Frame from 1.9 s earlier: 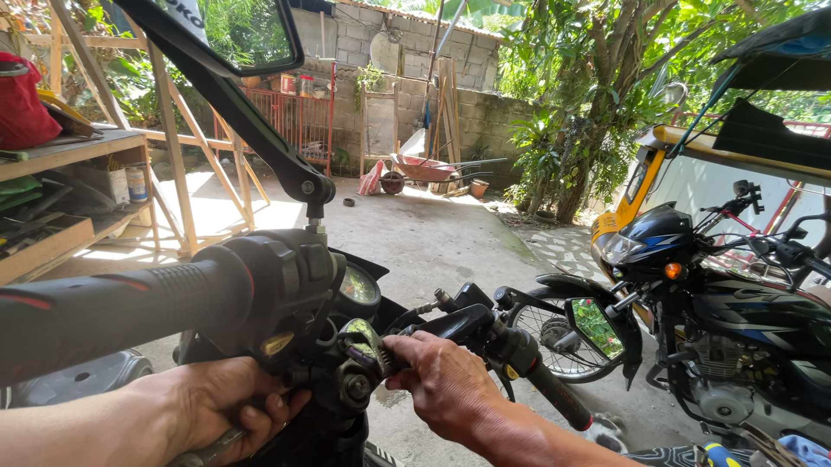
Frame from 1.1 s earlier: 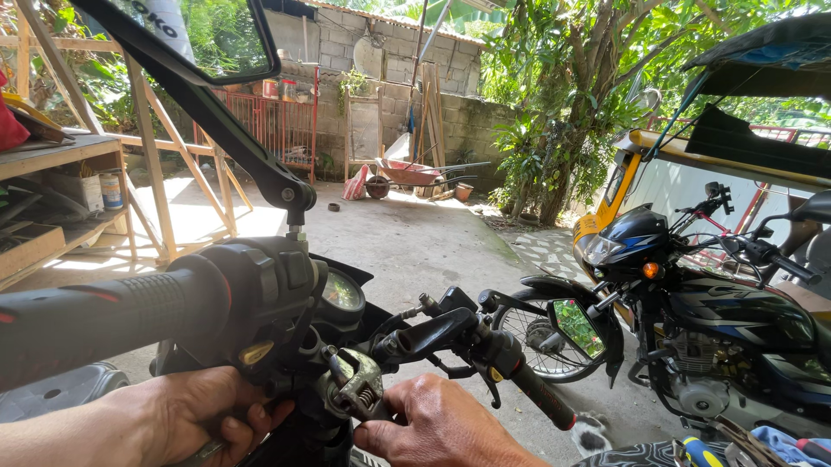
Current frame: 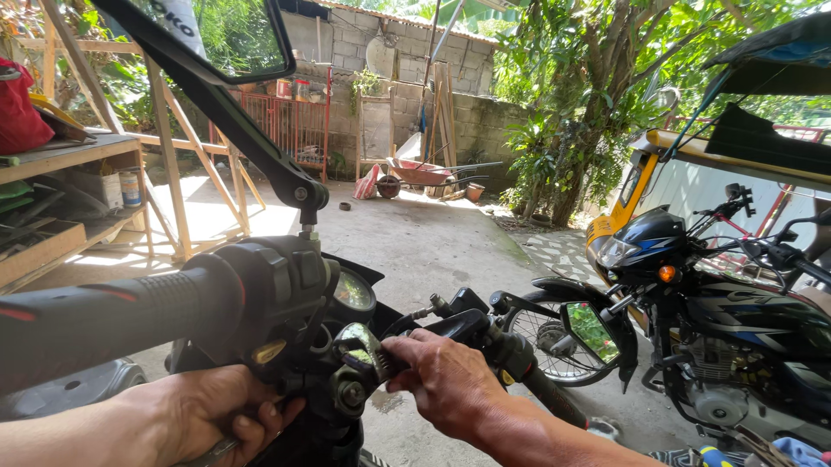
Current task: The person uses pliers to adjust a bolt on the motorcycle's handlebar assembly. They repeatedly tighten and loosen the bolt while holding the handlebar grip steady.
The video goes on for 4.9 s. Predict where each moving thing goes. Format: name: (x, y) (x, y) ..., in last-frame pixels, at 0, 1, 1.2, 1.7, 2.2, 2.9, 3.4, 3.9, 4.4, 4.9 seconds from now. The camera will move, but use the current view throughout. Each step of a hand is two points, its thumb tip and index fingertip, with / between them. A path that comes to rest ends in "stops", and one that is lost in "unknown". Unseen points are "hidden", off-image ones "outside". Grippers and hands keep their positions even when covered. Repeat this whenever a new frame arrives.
adjustable wrench: (370, 355) (370, 394) (368, 389) (374, 370) (398, 363) (372, 393) (371, 375) (387, 359) (376, 389) (372, 398)
left hand: (294, 386)/(286, 397) (280, 383)/(277, 402) (280, 382)/(276, 405) (282, 395)/(282, 403) (278, 399)/(279, 400) (281, 388)/(281, 405) (286, 389)/(279, 395) (288, 393)/(277, 400) (272, 395)/(277, 405) (266, 398)/(270, 403)
right hand: (389, 383)/(382, 357) (364, 434)/(379, 442) (363, 431)/(385, 440) (393, 400)/(388, 401) (406, 404)/(410, 406) (366, 434)/(382, 446) (387, 424)/(389, 408) (391, 401)/(396, 394) (376, 435)/(380, 436) (365, 443)/(380, 439)

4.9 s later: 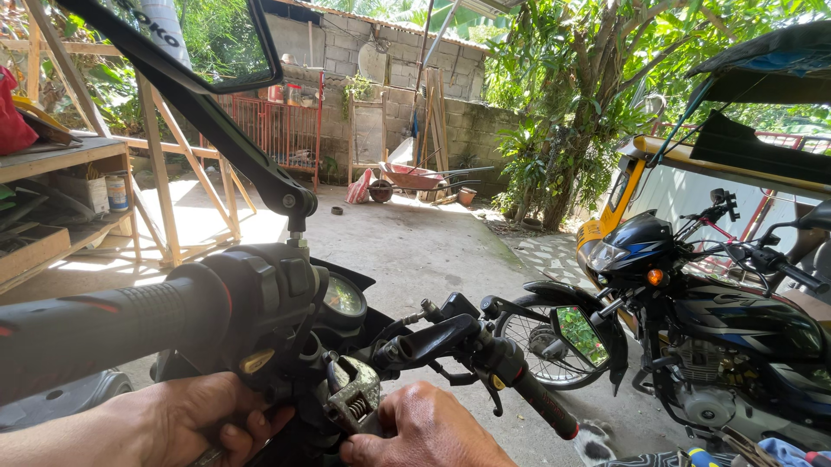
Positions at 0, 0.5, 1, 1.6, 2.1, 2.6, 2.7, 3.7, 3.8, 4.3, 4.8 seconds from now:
adjustable wrench: (358, 403) (354, 399) (357, 391) (380, 358) (365, 398) (355, 400) (353, 398) (366, 361) (378, 358) (361, 401) (359, 391)
slim steel spanner: (208, 458) (203, 460) (201, 463) (192, 466) (204, 459) (211, 452) (210, 451) (197, 459) (200, 460) (197, 462) (206, 459)
left hand: (251, 405)/(256, 410) (263, 398)/(267, 413) (265, 401)/(264, 412) (273, 402)/(265, 403) (265, 398)/(266, 415) (272, 396)/(268, 414) (271, 399)/(269, 414) (278, 388)/(268, 405) (272, 391)/(272, 411) (268, 392)/(268, 411) (258, 390)/(262, 399)
right hand: (351, 450)/(367, 445) (338, 438)/(370, 461) (352, 429)/(355, 436) (383, 399)/(384, 394) (363, 444)/(367, 449) (349, 443)/(367, 450) (343, 438)/(361, 453) (378, 391)/(376, 380) (381, 396)/(389, 396) (362, 448)/(372, 461) (356, 436)/(374, 442)

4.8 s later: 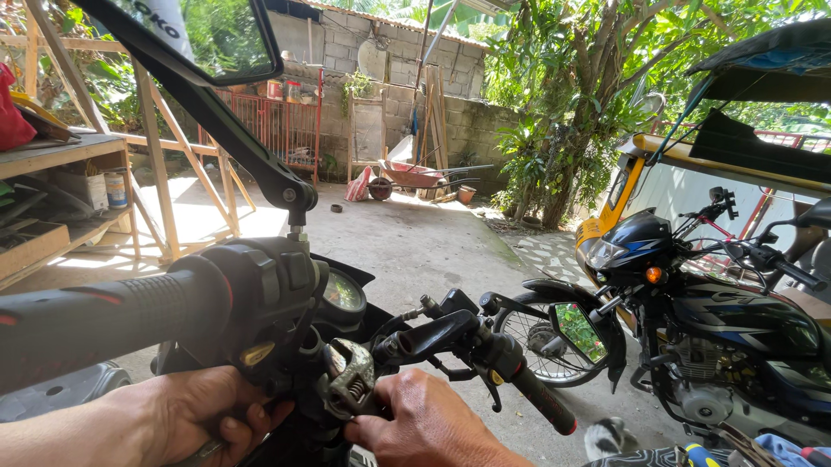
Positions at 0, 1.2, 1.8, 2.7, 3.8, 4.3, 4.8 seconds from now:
adjustable wrench: (356, 385) (352, 387) (360, 362) (353, 315) stops
left hand: (255, 385)/(259, 394) (265, 389)/(264, 404) (265, 400)/(265, 398) (276, 389)/(280, 398) (279, 384)/(278, 394) (281, 394)/(288, 399) (271, 398)/(278, 388)
right hand: (353, 430)/(371, 436) (345, 431)/(361, 444) (382, 388)/(368, 373) (322, 347)/(335, 366) stops

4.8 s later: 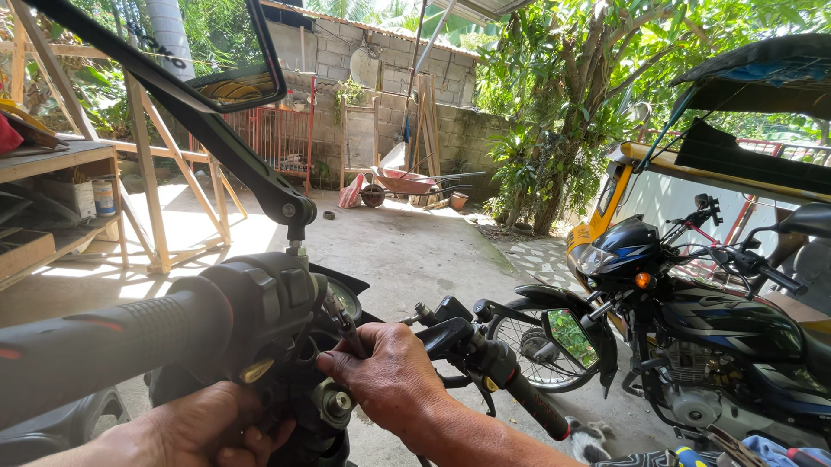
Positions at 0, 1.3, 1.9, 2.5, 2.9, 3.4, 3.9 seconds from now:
left hand: (268, 409)/(275, 399) (279, 404)/(282, 406) (273, 396)/(276, 397) (284, 398)/(287, 398) (285, 400)/(288, 401) (277, 402)/(279, 398) (263, 398)/(265, 392)

